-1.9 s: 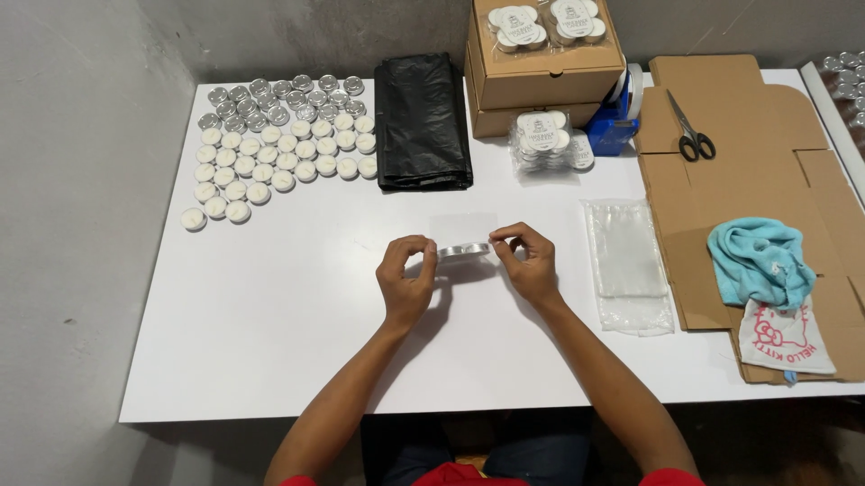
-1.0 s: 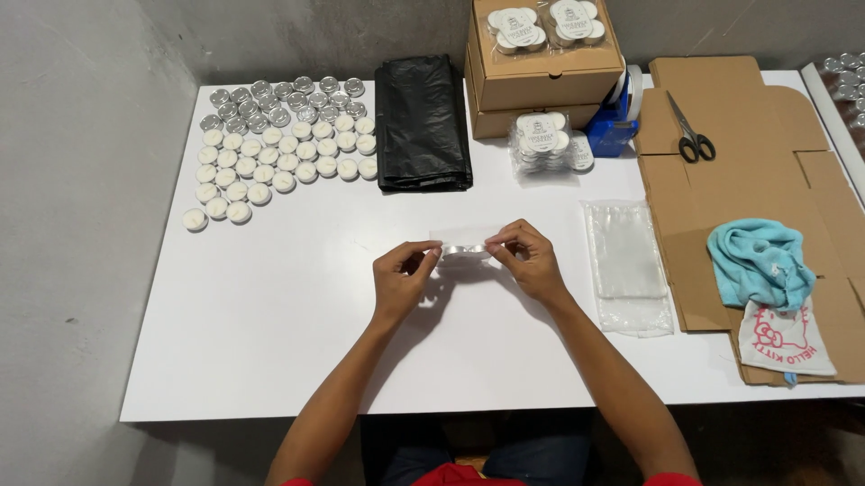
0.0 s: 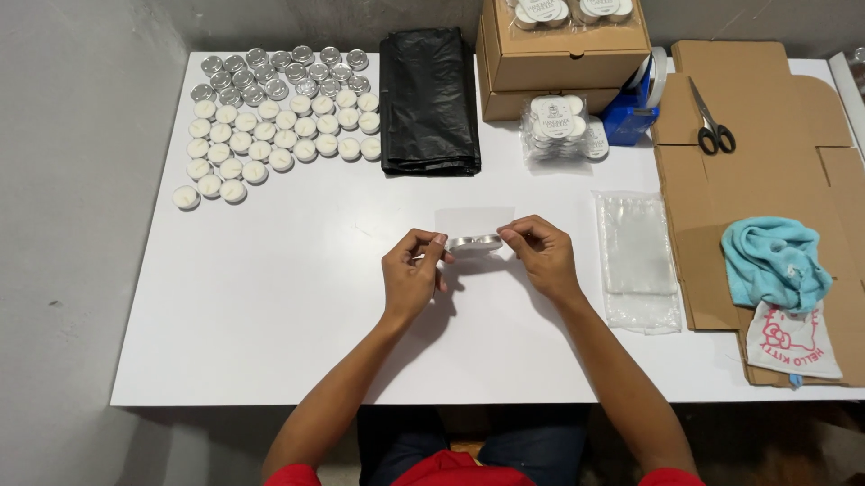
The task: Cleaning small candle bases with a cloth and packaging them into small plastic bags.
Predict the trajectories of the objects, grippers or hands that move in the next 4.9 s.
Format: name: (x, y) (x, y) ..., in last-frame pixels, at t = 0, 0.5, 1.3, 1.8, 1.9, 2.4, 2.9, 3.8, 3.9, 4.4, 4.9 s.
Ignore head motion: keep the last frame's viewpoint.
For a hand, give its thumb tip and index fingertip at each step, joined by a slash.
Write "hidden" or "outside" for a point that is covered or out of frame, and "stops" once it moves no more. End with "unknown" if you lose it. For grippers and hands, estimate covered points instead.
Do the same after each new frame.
left hand: (439, 239)/(447, 244) (437, 249)/(439, 264) (438, 245)/(439, 262) (444, 252)/(444, 267) (444, 251)/(444, 266) (431, 242)/(430, 264) (462, 250)/(454, 224) (458, 241)/(461, 234) (460, 241)/(462, 234) (457, 240)/(461, 236) (466, 252)/(464, 243)
right hand: (503, 230)/(501, 238) (499, 241)/(507, 262) (502, 239)/(507, 256) (497, 252)/(506, 250) (501, 248)/(490, 245) (488, 256)/(484, 247) (490, 248)/(487, 229) (484, 241)/(502, 231) (490, 241)/(501, 237) (488, 243)/(498, 237) (484, 248)/(487, 241)

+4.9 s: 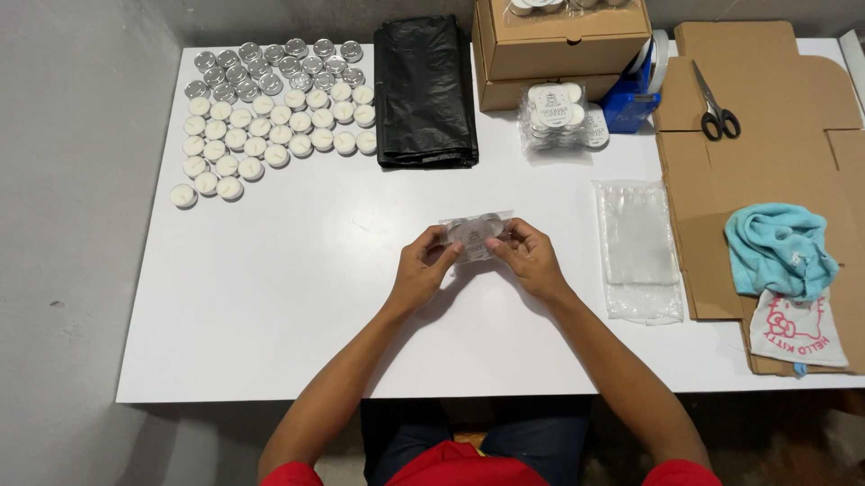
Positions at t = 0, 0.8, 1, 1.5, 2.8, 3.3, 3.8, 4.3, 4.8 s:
clear plastic bag of tealight candles: (474, 236) (462, 230) (464, 231) (463, 227) (458, 225) (460, 228) (477, 248) (481, 263) (484, 263)
left hand: (465, 245)/(463, 236) (450, 237)/(450, 229) (451, 237)/(449, 230) (452, 234)/(450, 227) (445, 234)/(442, 225) (445, 238)/(442, 231) (463, 258)/(469, 249) (476, 265)/(490, 257) (478, 275)/(492, 264)
right hand: (483, 241)/(486, 234) (597, 139)/(601, 131) (659, 83)/(660, 83) (655, 81)/(652, 84) (646, 104)/(636, 108) (636, 112)/(633, 118) (526, 211)/(507, 209) (501, 239)/(483, 245) (487, 256)/(478, 250)

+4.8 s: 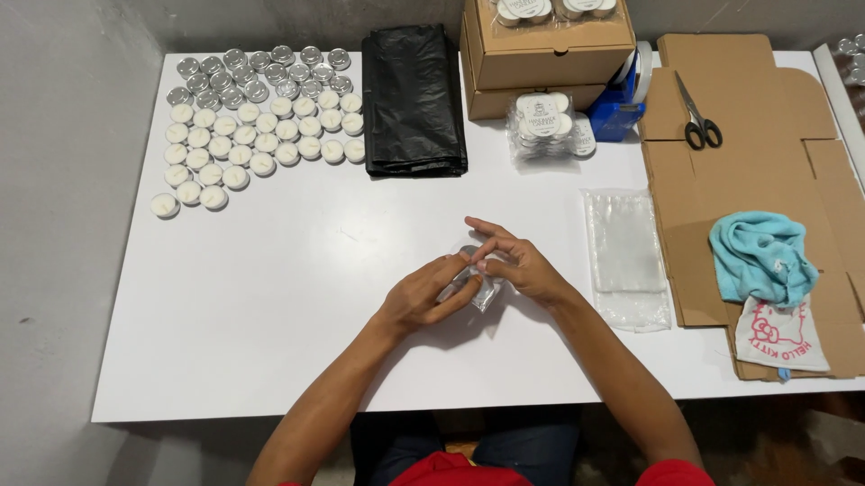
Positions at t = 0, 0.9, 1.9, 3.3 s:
clear plastic bag of tealight candles: (474, 277) (459, 253) (542, 183) (551, 181)
left hand: (469, 289)/(482, 278) (445, 259)/(441, 251) (448, 256)/(455, 246) (445, 257)/(454, 248)
right hand: (477, 269)/(469, 263) (474, 265)/(476, 229) (545, 197)/(567, 176) (533, 228)/(549, 199)

